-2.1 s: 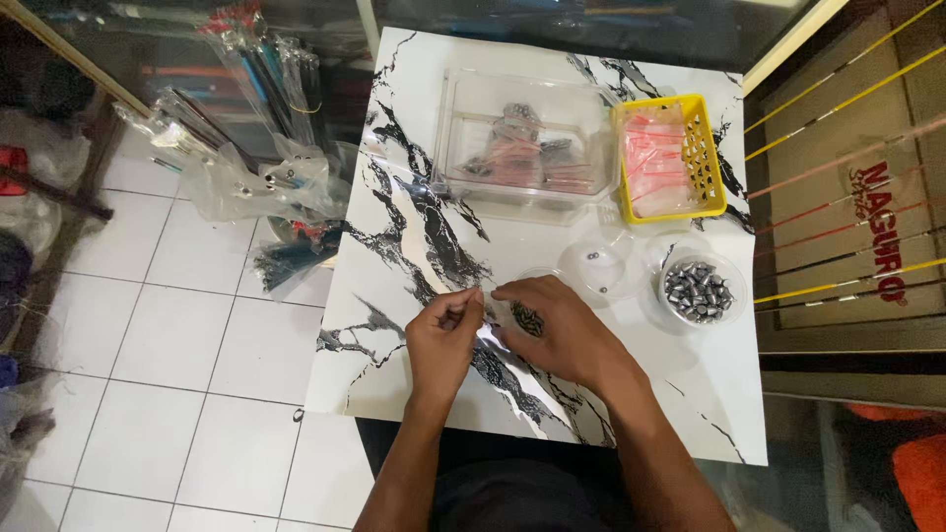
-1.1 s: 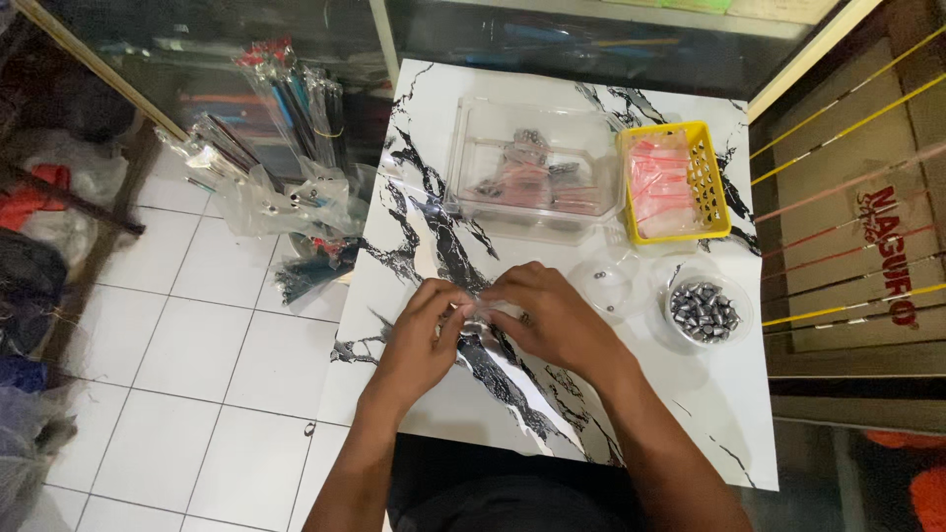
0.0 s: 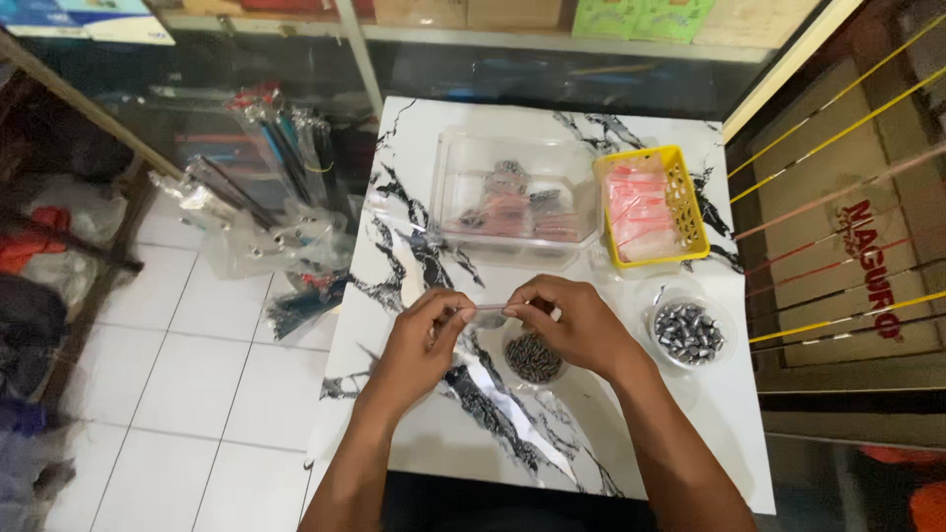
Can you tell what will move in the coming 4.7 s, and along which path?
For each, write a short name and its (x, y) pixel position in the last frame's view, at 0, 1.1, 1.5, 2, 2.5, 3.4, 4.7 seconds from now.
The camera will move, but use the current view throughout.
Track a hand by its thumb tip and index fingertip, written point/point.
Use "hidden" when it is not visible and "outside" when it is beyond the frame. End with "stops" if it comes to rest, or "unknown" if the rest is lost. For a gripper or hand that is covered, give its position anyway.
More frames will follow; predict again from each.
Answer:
small clear zip bag of sinkers: (489, 315) (551, 191) stops
small clear zip bag with red strip: hidden hidden hidden hidden hidden (680, 218) (552, 352)
left hand: (469, 314)/(475, 313) (539, 194)/(539, 197) (545, 202)/(544, 208) (633, 214)/(625, 209) (630, 227)/(627, 229) (666, 230)/(671, 227) (549, 366)/(554, 353)
right hand: (515, 309)/(509, 307) (574, 198)/(574, 192) (579, 202)/(574, 194) (686, 205)/(683, 192) (678, 225)/(675, 210) (691, 241)/(685, 230) (575, 387)/(572, 377)

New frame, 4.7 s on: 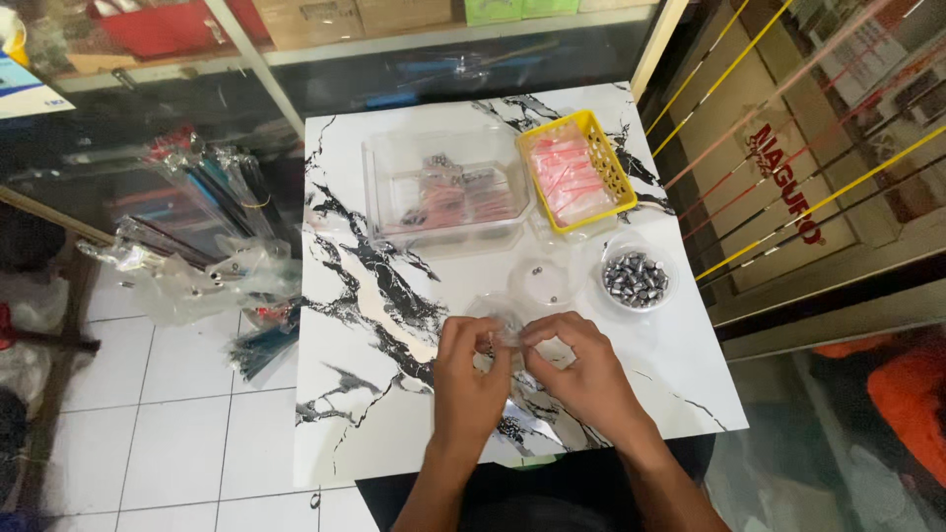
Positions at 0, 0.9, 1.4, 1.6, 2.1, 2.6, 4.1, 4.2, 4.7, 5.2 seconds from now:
small clear zip bag with red strip: (501, 325) (435, 321) (439, 316) (440, 315) (441, 313) (437, 309) (445, 313) stops
left hand: (501, 339)/(503, 326) (430, 337)/(430, 335) (430, 333)/(425, 324) (429, 332)/(423, 323) (432, 328)/(431, 321) (437, 323)/(435, 318) (444, 324)/(441, 320) stops
right hand: (529, 354)/(523, 344) (484, 312)/(476, 305) (499, 335)/(484, 334) (494, 336)/(483, 331) (480, 330)/(466, 324) (461, 325)/(448, 317) (468, 316)/(458, 312) (466, 318)/(454, 316) (488, 330)/(473, 331) (484, 334)/(477, 328)

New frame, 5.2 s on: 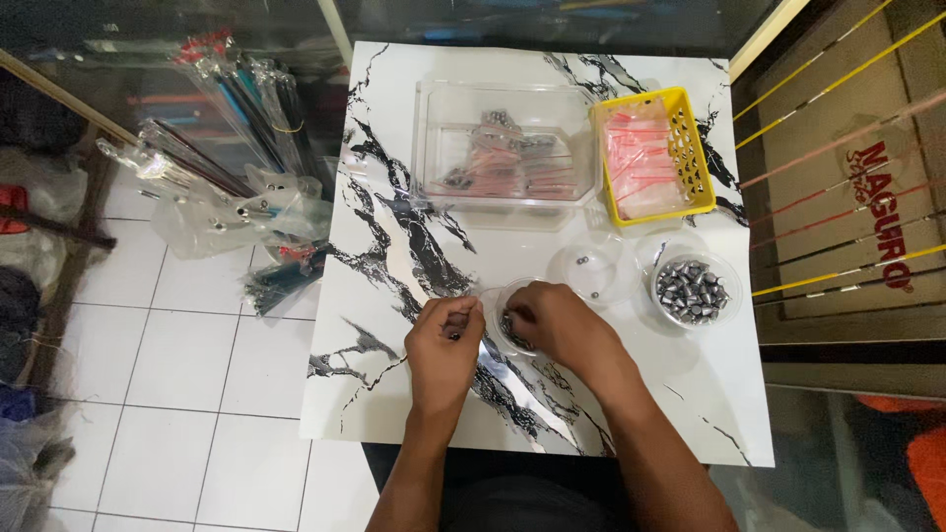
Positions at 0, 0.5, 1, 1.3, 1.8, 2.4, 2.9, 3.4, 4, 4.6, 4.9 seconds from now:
right hand: (513, 320)/(506, 311) (499, 315)/(487, 303) (514, 322)/(503, 308) (510, 323)/(500, 315) (518, 321)/(502, 309) (497, 306)/(487, 294) (518, 292)/(508, 277) (518, 322)/(501, 314) (515, 326)/(507, 317) (499, 306)/(495, 299) (493, 307)/(485, 300)

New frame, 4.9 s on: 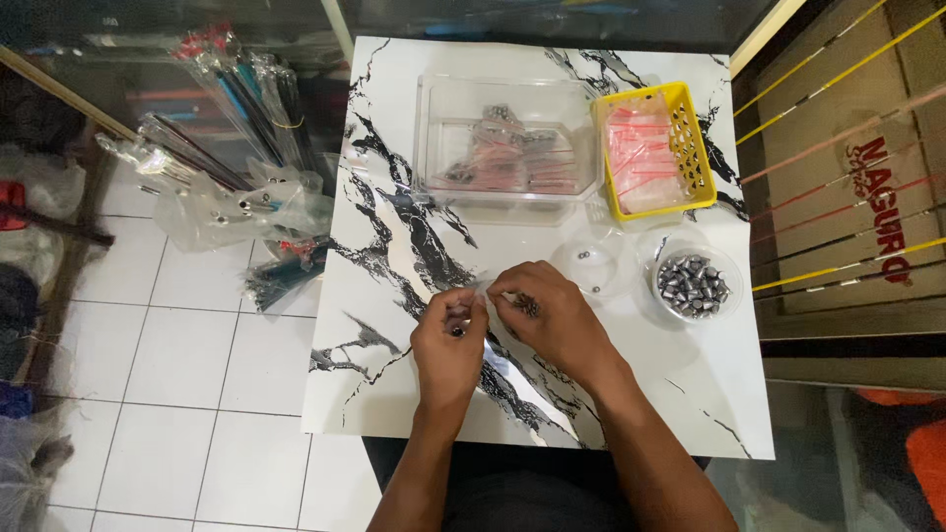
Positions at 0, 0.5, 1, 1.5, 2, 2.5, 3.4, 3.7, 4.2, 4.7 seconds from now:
right hand: (498, 299)/(490, 293) (526, 305)/(513, 292) (515, 320)/(503, 310) (527, 307)/(509, 297) (501, 305)/(489, 294) (512, 322)/(503, 311) (512, 318)/(505, 310) (520, 311)/(515, 303) (500, 295)/(488, 281) (514, 328)/(506, 311)

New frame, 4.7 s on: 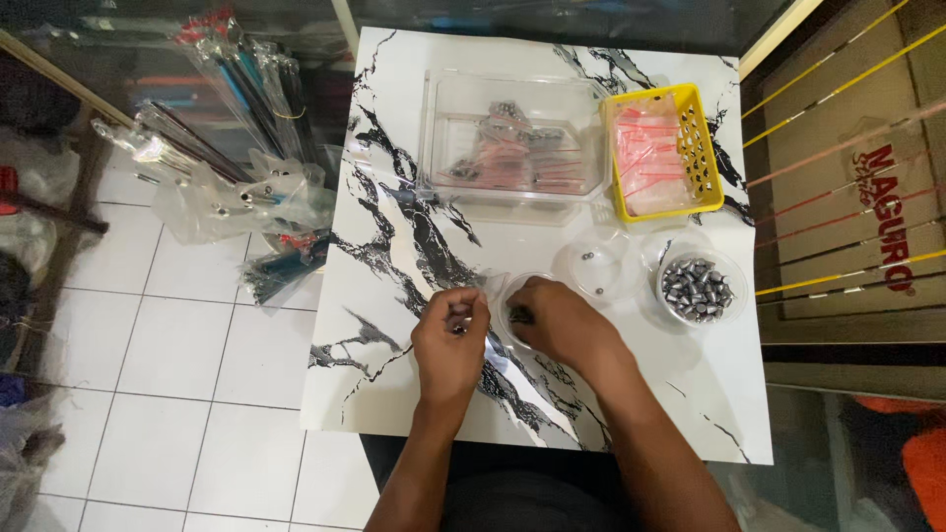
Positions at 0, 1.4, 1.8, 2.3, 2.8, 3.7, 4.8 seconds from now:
right hand: (516, 328)/(508, 311) (512, 297)/(504, 283) (503, 295)/(496, 285) (518, 327)/(509, 314) (515, 320)/(509, 311) (502, 294)/(489, 274) (511, 317)/(504, 312)

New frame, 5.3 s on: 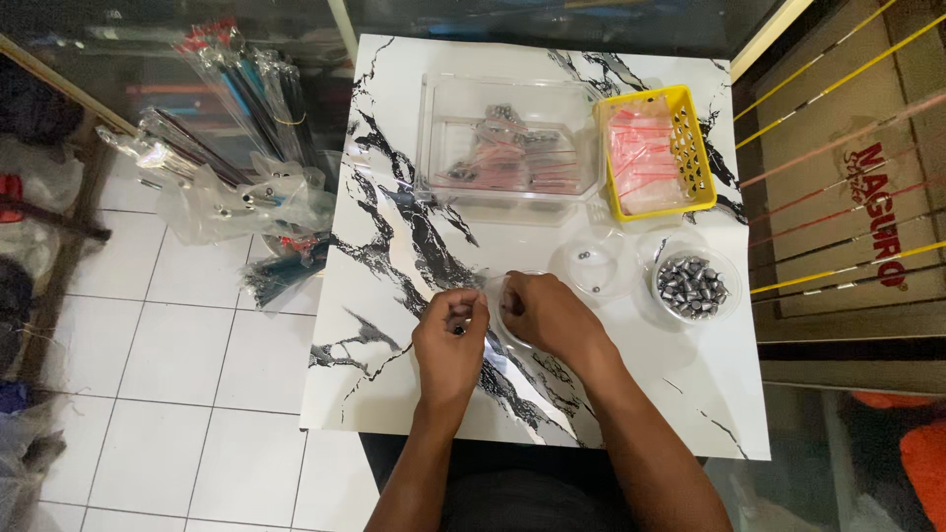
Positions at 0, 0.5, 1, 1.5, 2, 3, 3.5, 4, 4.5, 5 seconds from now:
small clear zip bag with red strip: (489, 285) (491, 285) (490, 284) (491, 285) (488, 285) (490, 286) (482, 284) (480, 280) (474, 283) (466, 287)
left hand: (478, 301)/(472, 297) (479, 301)/(473, 297) (477, 300)/(473, 296) (478, 299)/(473, 295) (477, 301)/(472, 297) (478, 299)/(470, 297) (473, 298)/(467, 294) (468, 294)/(463, 289) (460, 288)/(462, 279) (458, 287)/(464, 281)
right hand: (506, 316)/(505, 299) (513, 318)/(507, 310) (508, 315)/(504, 307) (504, 302)/(505, 290) (514, 288)/(505, 277) (520, 316)/(510, 308) (499, 296)/(488, 291) (500, 286)/(480, 266) (495, 283)/(489, 283) (476, 283)/(474, 284)

